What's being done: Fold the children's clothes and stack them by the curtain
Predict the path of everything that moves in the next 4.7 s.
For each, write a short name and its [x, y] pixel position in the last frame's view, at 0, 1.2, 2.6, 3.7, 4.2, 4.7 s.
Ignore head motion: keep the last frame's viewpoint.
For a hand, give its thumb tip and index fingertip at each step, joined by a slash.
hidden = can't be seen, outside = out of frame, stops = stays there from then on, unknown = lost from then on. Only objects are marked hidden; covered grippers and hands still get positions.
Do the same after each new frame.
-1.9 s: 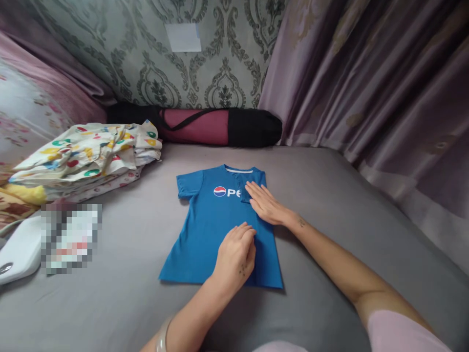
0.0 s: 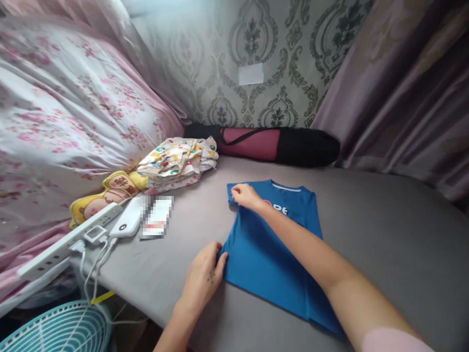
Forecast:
blue children's T-shirt: [273, 244] [293, 250] stops
left hand: [225, 252]/[224, 251] [258, 269]/[263, 265] [274, 281]/[272, 286] [267, 275]/[278, 276] [267, 280]/[276, 276] [265, 275]/[275, 275]
right hand: [234, 193]/[231, 196] [280, 184]/[280, 179] [281, 189]/[278, 193] [285, 184]/[281, 184] [279, 205]/[277, 194] [266, 197]/[264, 188]

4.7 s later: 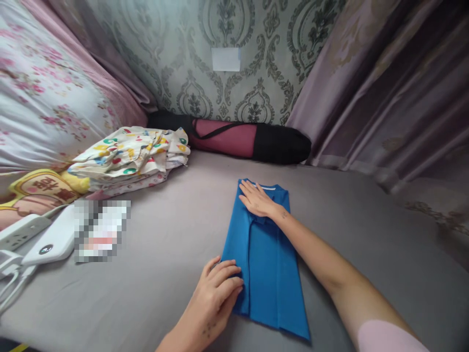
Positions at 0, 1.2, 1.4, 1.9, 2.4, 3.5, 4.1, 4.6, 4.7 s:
blue children's T-shirt: [265, 254] [260, 246] [258, 245] [263, 256] [263, 249] [266, 232] [263, 227] stops
left hand: [236, 287]/[246, 285] [210, 264]/[213, 259] [209, 270]/[213, 266] [227, 305]/[232, 295] [219, 315]/[230, 305] [234, 244]/[245, 242] [239, 225]/[246, 226] [244, 237]/[247, 222] [250, 253]/[253, 232]
right hand: [240, 198]/[239, 187] [220, 255]/[221, 228] [218, 281]/[218, 247] outside/[226, 313] [308, 345]/[292, 325] [306, 261]/[294, 259] [294, 240]/[285, 240] [284, 249]/[279, 232] [274, 262]/[269, 237]

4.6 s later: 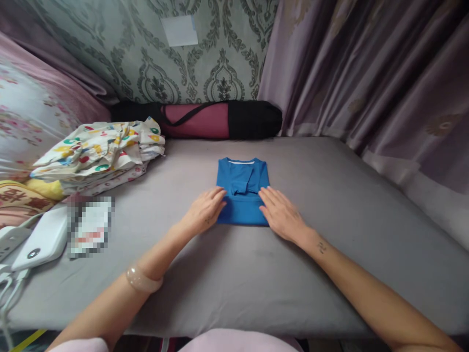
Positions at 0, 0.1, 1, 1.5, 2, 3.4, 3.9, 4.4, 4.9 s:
blue children's T-shirt: [243, 193] [243, 192] [244, 193] [242, 192] [243, 191] [244, 189] [245, 190] [246, 212] [245, 197]
left hand: [226, 205]/[229, 193] [233, 217]/[235, 201] [208, 194]/[210, 188] [229, 226]/[231, 205] [234, 223]/[234, 205] [225, 213]/[226, 208] [208, 214]/[226, 205] [203, 238]/[222, 229] [218, 193]/[220, 196]
right hand: [262, 208]/[258, 196] [255, 219]/[249, 202] [214, 228]/[210, 208] [248, 220]/[244, 201] [244, 205]/[242, 189] [273, 218]/[258, 204] [276, 217]/[260, 204] [285, 243]/[265, 231] [268, 187]/[268, 194]

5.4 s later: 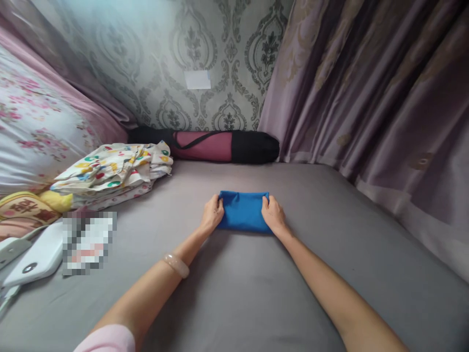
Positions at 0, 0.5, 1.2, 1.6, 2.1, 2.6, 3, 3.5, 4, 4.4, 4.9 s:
left hand: [221, 200]/[223, 205] [223, 197]/[222, 201] [218, 195]/[216, 196] [237, 204]/[237, 198] [235, 205]/[226, 195] [219, 204]/[218, 197] [217, 202]/[217, 197] [213, 201]/[216, 198] [210, 198]/[215, 198] [212, 200]/[215, 199] [218, 197]/[214, 197]
right hand: [265, 198]/[265, 203] [264, 197]/[266, 201] [266, 197]/[269, 203] [239, 207]/[237, 198] [248, 205]/[249, 196] [259, 202]/[260, 192] [250, 208]/[251, 199] [227, 207]/[227, 197] [215, 208]/[217, 197] [216, 210]/[215, 199] [271, 197]/[270, 203]

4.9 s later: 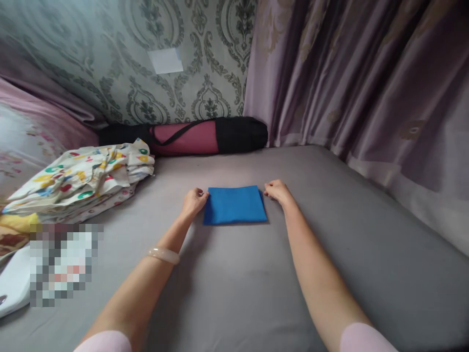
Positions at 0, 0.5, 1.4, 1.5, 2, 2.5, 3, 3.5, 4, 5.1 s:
blue children's T-shirt: [234, 205] [235, 205] [237, 183] [237, 178] [233, 167] [233, 195] [234, 198] stops
left hand: [208, 192]/[204, 193] [213, 194]/[209, 195] [207, 173]/[204, 168] [206, 171]/[205, 165] [203, 168]/[204, 165] [215, 200]/[210, 202] [213, 209]/[216, 207] [213, 212]/[218, 214] [196, 209]/[202, 207] [194, 207]/[199, 204]
right hand: [263, 186]/[262, 191] [253, 190]/[258, 196] [263, 175]/[258, 171] [264, 173]/[260, 168] [259, 172]/[257, 167] [263, 200]/[256, 200] [262, 198]/[255, 199] [233, 193]/[231, 184] [225, 191]/[225, 183] [201, 200]/[203, 192]

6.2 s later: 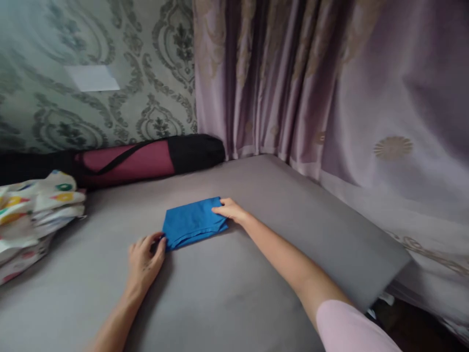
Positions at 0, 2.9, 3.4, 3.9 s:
blue children's T-shirt: [194, 222] [285, 177] stops
right hand: [213, 210]/[216, 210] [262, 178]/[264, 173] [272, 185]/[267, 187] [264, 187]/[268, 180]

